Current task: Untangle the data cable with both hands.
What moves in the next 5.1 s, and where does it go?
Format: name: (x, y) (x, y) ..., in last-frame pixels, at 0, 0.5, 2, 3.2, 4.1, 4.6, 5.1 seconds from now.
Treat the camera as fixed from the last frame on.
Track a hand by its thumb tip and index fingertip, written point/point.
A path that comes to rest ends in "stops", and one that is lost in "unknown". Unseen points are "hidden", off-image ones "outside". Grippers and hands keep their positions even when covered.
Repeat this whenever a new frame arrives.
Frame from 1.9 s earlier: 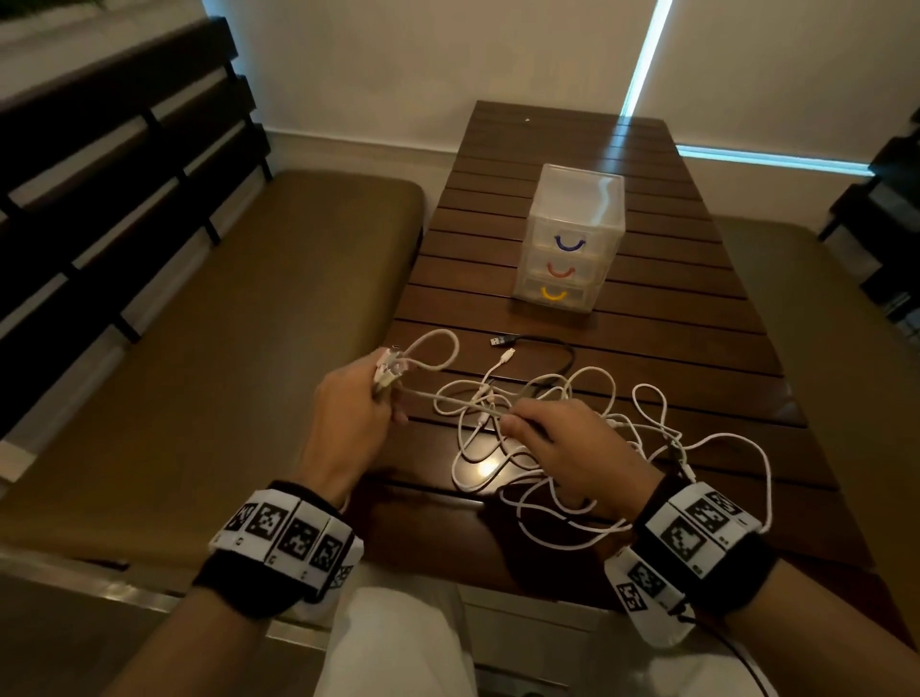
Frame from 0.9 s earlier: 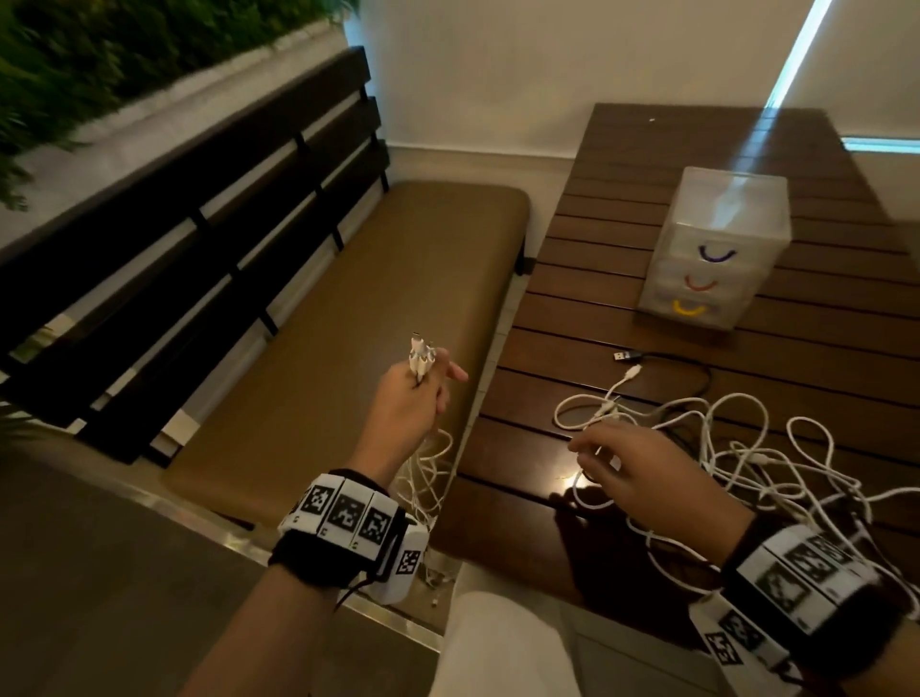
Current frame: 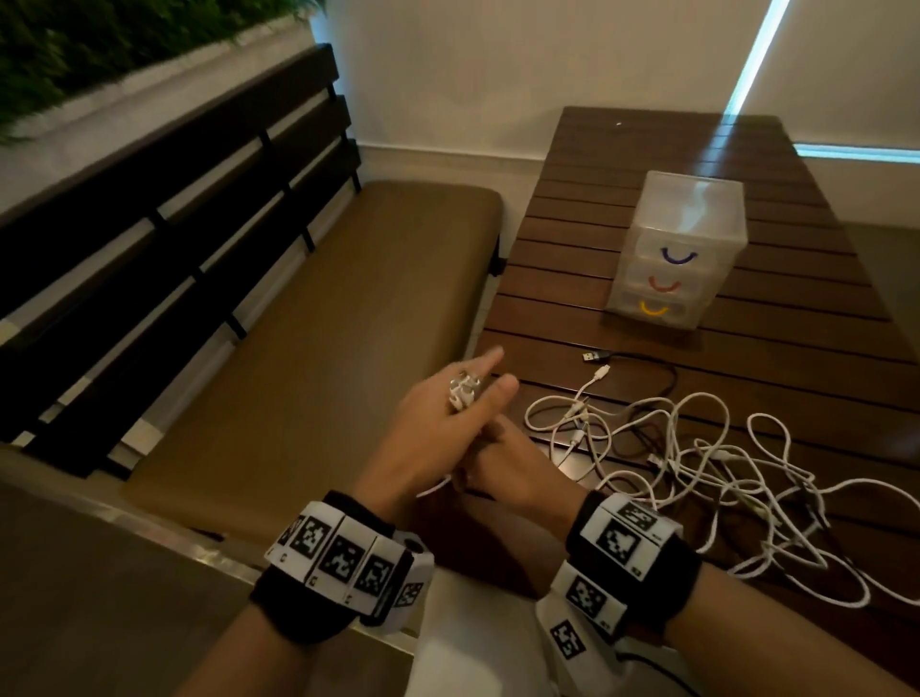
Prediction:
bundle of white cables: (463, 391) (390, 410) (225, 470) (367, 395) (359, 391) (311, 428) (392, 347)
left hand: (506, 370)/(504, 341) (395, 369)/(400, 316) (339, 515)/(303, 477) (307, 513)/(307, 507) (400, 522)/(394, 461) (315, 591)/(320, 567) (415, 424)/(427, 378)
right hand: (462, 448)/(435, 452) (364, 416)/(364, 445) (153, 346)/(202, 431) (230, 289)/(292, 358) (240, 285)/(281, 362) (251, 315)/(303, 388) (328, 351)/(321, 336)

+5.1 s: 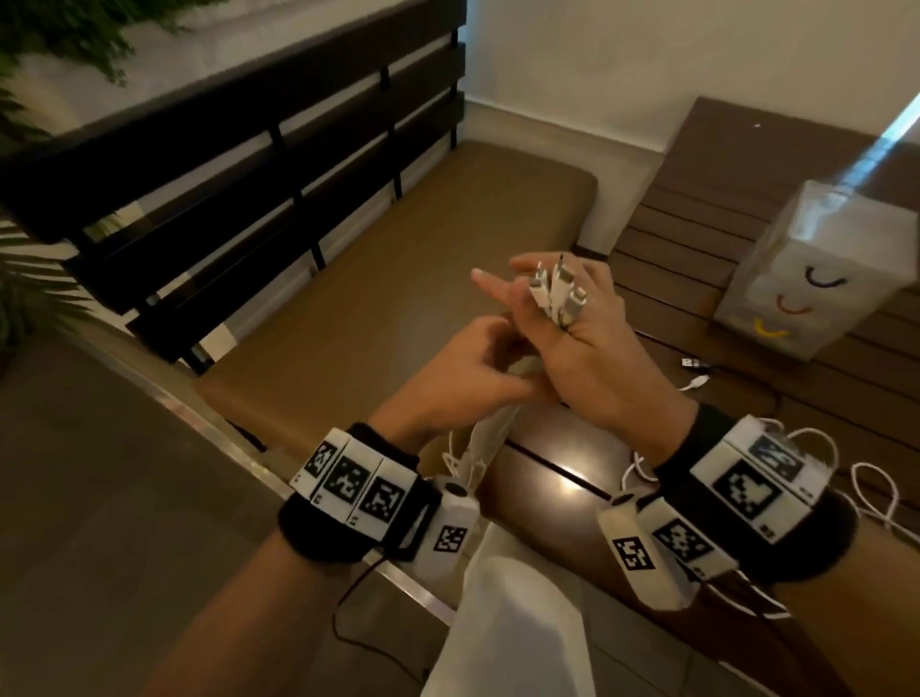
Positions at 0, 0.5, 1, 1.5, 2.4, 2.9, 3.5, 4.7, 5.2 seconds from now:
bundle of white cables: (555, 299) (732, 379) (703, 399) (639, 375) (642, 383) (693, 331) (697, 307) (708, 337) (658, 341)
tangle of white cables: (819, 481) (819, 481) (819, 481) (819, 481) (859, 498) outside outside outside outside
left hand: (548, 381)/(570, 339) (735, 411)/(728, 452) (706, 413)/(688, 439) (675, 365)/(669, 431) (680, 374)/(675, 437) (725, 317)/(725, 361) (749, 292)/(745, 356) (730, 338)/(720, 362) (666, 339)/(674, 344)
right hand: (524, 285)/(480, 273) (724, 341)/(725, 349) (754, 352)/(718, 385) (655, 382)/(669, 388) (739, 402)/(732, 402) (729, 353)/(717, 334) (727, 382)/(717, 408) (823, 358)/(825, 391) (745, 440)/(769, 479)

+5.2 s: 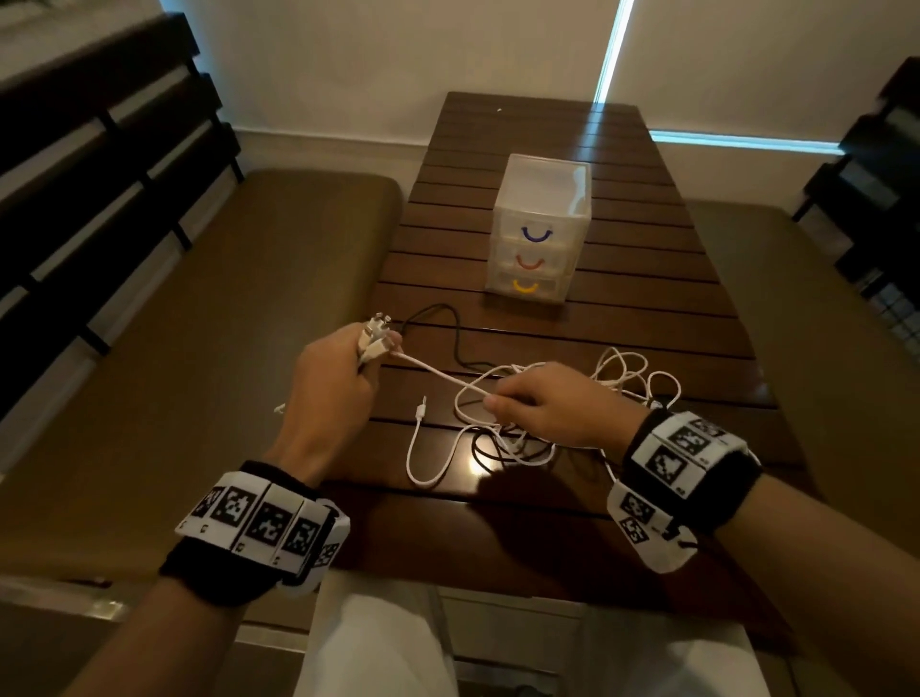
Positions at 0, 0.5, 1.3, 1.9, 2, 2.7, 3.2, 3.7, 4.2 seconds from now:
bundle of white cables: (375, 339) (300, 297) (465, 390) (353, 328) (412, 369) (458, 405) (441, 367) (408, 357) (357, 338)
tangle of white cables: (532, 417) (539, 424) (528, 451) (522, 449) (523, 455) (514, 465) (514, 434) (535, 429) (546, 427)
left hand: (378, 336)/(394, 337) (317, 293)/(332, 256) (499, 387)/(488, 402) (378, 316)/(397, 304) (432, 358)/(451, 323) (441, 412)/(463, 407) (446, 370)/(460, 384) (413, 359)/(434, 364) (362, 341)/(383, 339)
right hand: (483, 400)/(504, 426) (508, 355)/(535, 394) (480, 389)/(493, 408) (518, 363)/(526, 404) (507, 360)/(513, 407) (490, 430)/(504, 453) (508, 366)/(519, 380) (558, 360)/(561, 367) (580, 384)/(585, 386)

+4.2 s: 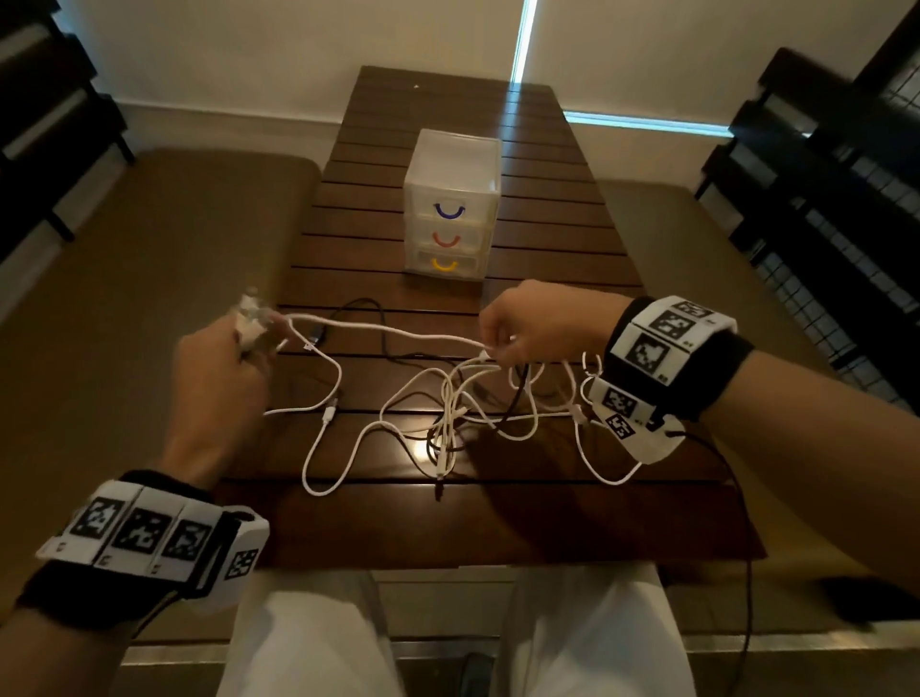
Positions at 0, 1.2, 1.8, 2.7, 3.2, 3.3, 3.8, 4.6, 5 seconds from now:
bundle of white cables: (253, 323) (357, 412) (97, 369) (75, 394) (177, 307) (230, 287) (289, 258) (283, 272) (398, 337)
tangle of white cables: (471, 402) (455, 414) (461, 435) (454, 459) (454, 459) (454, 459) (454, 459) (500, 429) (459, 430)
black USB cable: (382, 331) (382, 331) (382, 331) (318, 367) (347, 358) (358, 356) (366, 410) (374, 421) (448, 384)
left hand: (259, 327)/(284, 324) (350, 422)/(351, 443) (116, 359)/(146, 382) (101, 367)/(154, 415) (199, 273)/(268, 293) (263, 257)/(300, 279) (335, 237)/(317, 311) (314, 264)/(321, 333) (409, 350)/(407, 376)
right hand: (493, 356)/(496, 358) (368, 368)/(362, 364) (390, 365)/(410, 374) (316, 361)/(302, 353) (292, 282)/(293, 274) (323, 273)/(319, 270) (410, 377)/(401, 367) (407, 415)/(407, 421) (428, 321)/(418, 319)

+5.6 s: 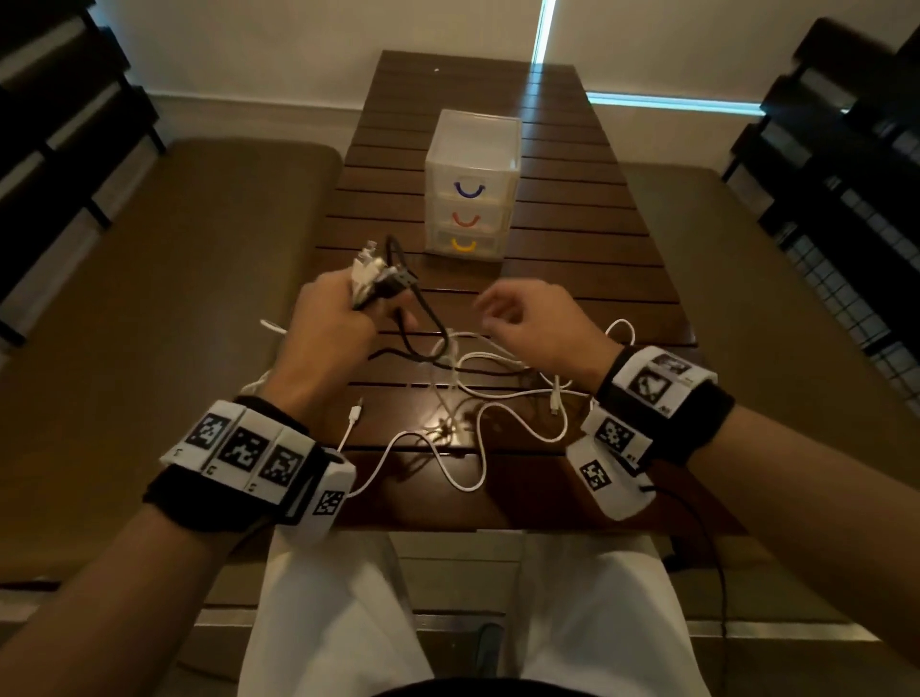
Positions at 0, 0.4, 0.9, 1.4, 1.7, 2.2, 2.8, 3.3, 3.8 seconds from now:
bundle of white cables: (371, 276) (300, 244) (286, 254) (209, 231) (202, 224) (227, 244) (450, 377) (392, 310) (427, 329)
tangle of white cables: (482, 402) (493, 398) (509, 361) (500, 377) (486, 371) (472, 375) (479, 382) (469, 404) (459, 421)
black USB cable: (424, 331) (378, 320) (370, 322) (313, 303) (309, 295) (345, 276) (376, 324) (435, 344) (458, 352)
left hand: (403, 289)/(413, 316) (343, 253)/(361, 275) (326, 262)/(343, 268) (255, 225)/(286, 242) (248, 208)/(277, 223) (266, 229)/(292, 245) (425, 391)/(430, 389) (410, 317)/(405, 343) (430, 347)/(420, 366)
right hand: (483, 321)/(474, 310) (539, 398)/(530, 360) (556, 279)/(542, 289) (551, 301)/(539, 307) (537, 321)/(555, 292) (483, 317)/(488, 334) (451, 383)/(445, 378) (466, 324)/(467, 354) (484, 316)/(482, 345)

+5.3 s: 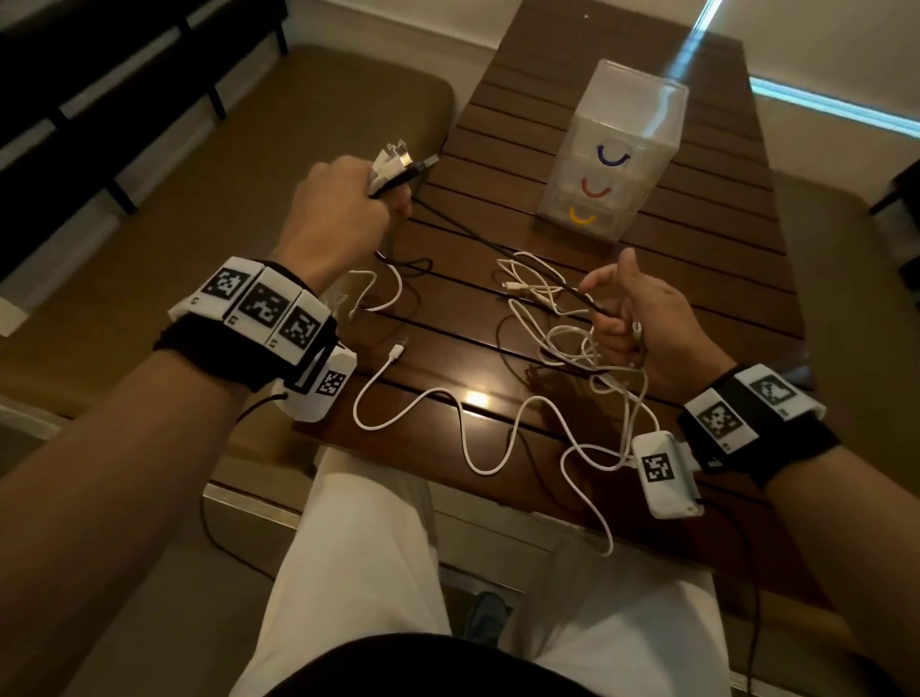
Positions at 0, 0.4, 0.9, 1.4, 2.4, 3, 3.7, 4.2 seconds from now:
bundle of white cables: (391, 170) (339, 160) (277, 170) (180, 230) (307, 249) (384, 292) (278, 184) (538, 301)
tangle of white cables: (563, 359) (569, 356) (559, 379) (533, 368) (567, 371) (588, 363) (560, 359) (572, 374)
black USB cable: (489, 244) (459, 237) (401, 239) (294, 220) (326, 241) (401, 290) (268, 170) (550, 301)
left hand: (401, 186)/(412, 211) (358, 177)/(371, 199) (297, 181)/(314, 207) (183, 241)/(214, 249) (345, 235)/(378, 307) (421, 286)/(437, 331) (297, 147)/(312, 202) (559, 312)/(549, 330)
right hand: (625, 249)/(582, 287) (652, 250)/(608, 290) (554, 318)/(561, 352) (522, 345)/(536, 351) (409, 385)/(423, 379) (470, 342)/(454, 329) (535, 357)/(540, 398) (573, 312)/(569, 359)

